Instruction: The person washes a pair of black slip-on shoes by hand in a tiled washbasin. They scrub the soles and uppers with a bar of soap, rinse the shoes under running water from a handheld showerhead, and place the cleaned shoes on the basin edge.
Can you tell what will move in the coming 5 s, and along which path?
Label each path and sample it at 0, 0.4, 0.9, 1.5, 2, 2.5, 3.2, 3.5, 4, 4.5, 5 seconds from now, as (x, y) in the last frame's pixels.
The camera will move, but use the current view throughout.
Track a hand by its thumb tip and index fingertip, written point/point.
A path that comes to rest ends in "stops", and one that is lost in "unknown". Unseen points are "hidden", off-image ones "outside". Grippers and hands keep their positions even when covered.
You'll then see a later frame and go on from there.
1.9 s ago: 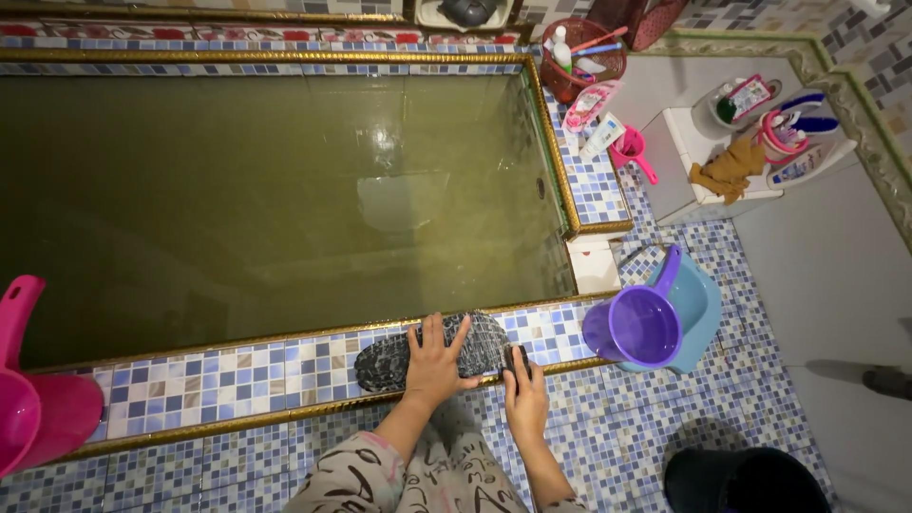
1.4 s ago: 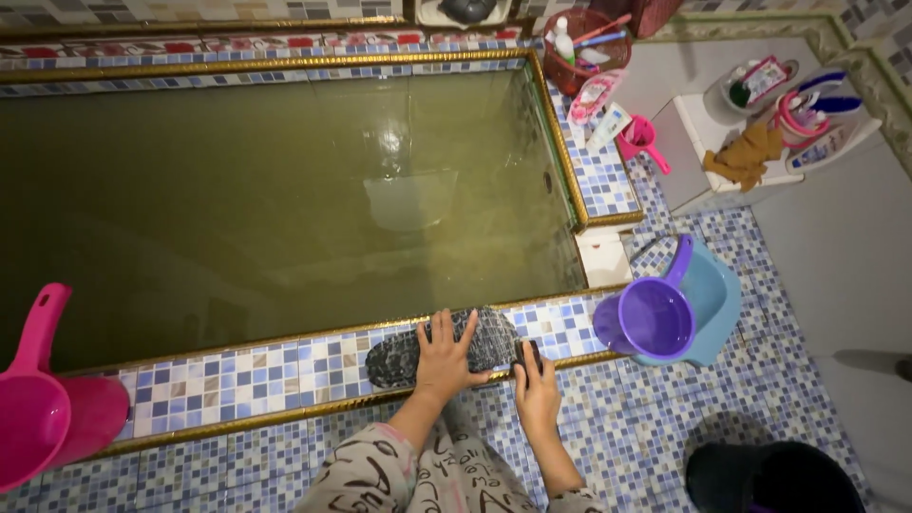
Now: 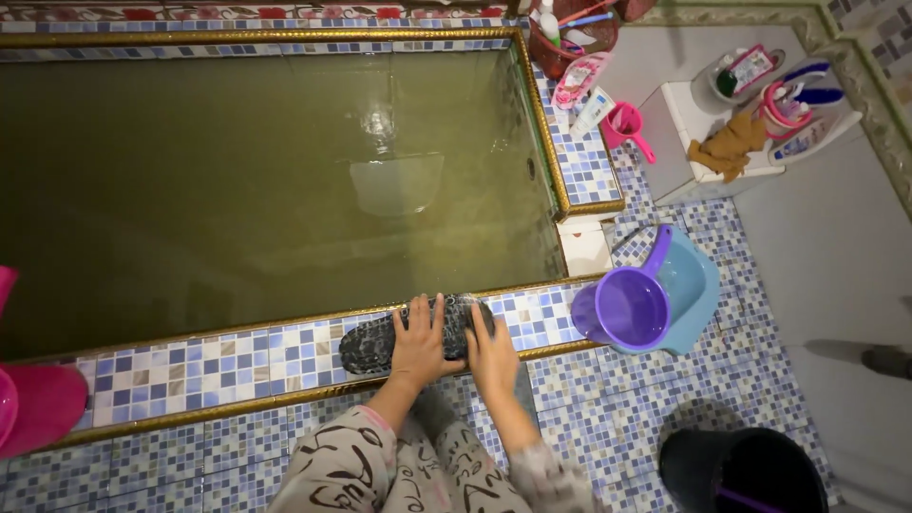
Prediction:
dark scrub brush: (483, 322) (459, 293) (451, 287) (459, 281) (431, 405) (434, 409) (443, 360) (431, 354) (404, 372) (407, 365) (413, 378)
left hand: (464, 365)/(435, 296) (468, 368)/(432, 302) (467, 366)/(429, 301) (459, 364)/(430, 300) (373, 348)/(415, 357) (417, 386)/(391, 315) (386, 373)/(389, 296) (386, 373)/(374, 292) (385, 378)/(379, 300) (390, 375)/(385, 302) (398, 380)/(392, 305)
right hand: (468, 333)/(475, 306) (446, 299)/(450, 276) (438, 299)/(443, 276) (447, 288)/(456, 264) (432, 391)/(435, 372) (441, 394)/(441, 379) (446, 370)/(467, 343) (415, 368)/(432, 340) (394, 390)/(409, 360) (395, 377)/(403, 345) (406, 387)/(413, 353)

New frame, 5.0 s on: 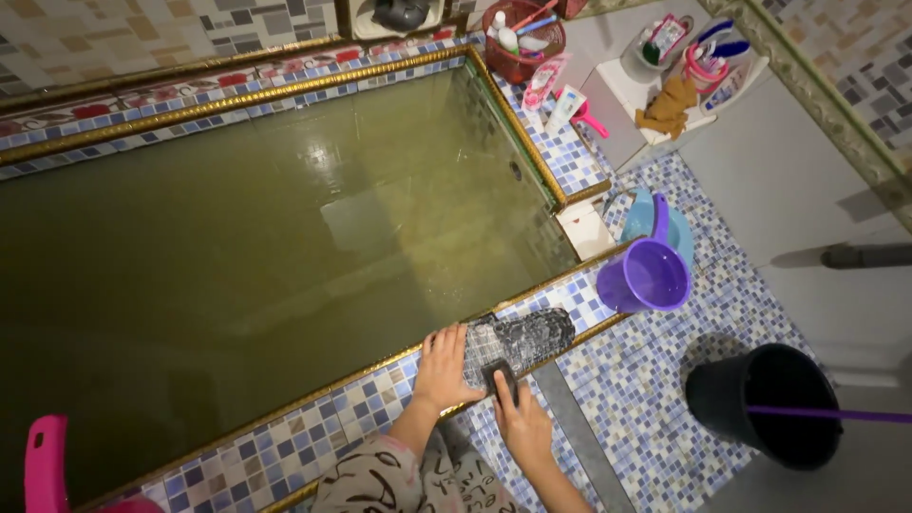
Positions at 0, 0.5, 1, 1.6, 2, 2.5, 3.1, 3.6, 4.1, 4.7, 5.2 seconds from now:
dark scrub brush: (502, 383) (502, 377) (521, 376) (520, 366) (526, 354) (509, 311) (514, 304) (530, 303) (541, 304) (555, 301) (569, 316)
left hand: (484, 390)/(459, 322) (479, 384)/(454, 314) (478, 390)/(455, 321) (484, 393)/(464, 321) (520, 374)/(498, 309) (516, 373)/(494, 310) (514, 375)/(498, 313) (520, 369)/(506, 312) (517, 365)/(518, 319) stops
right hand: (495, 394)/(496, 360) (494, 388)/(495, 356) (512, 390)/(516, 360) (511, 387)/(517, 359) (538, 360)/(541, 340) (501, 321)/(502, 298) (503, 316)/(508, 293) (518, 318)/(526, 293) (525, 315)/(537, 291) (542, 308)/(549, 286) (558, 321)/(566, 304)

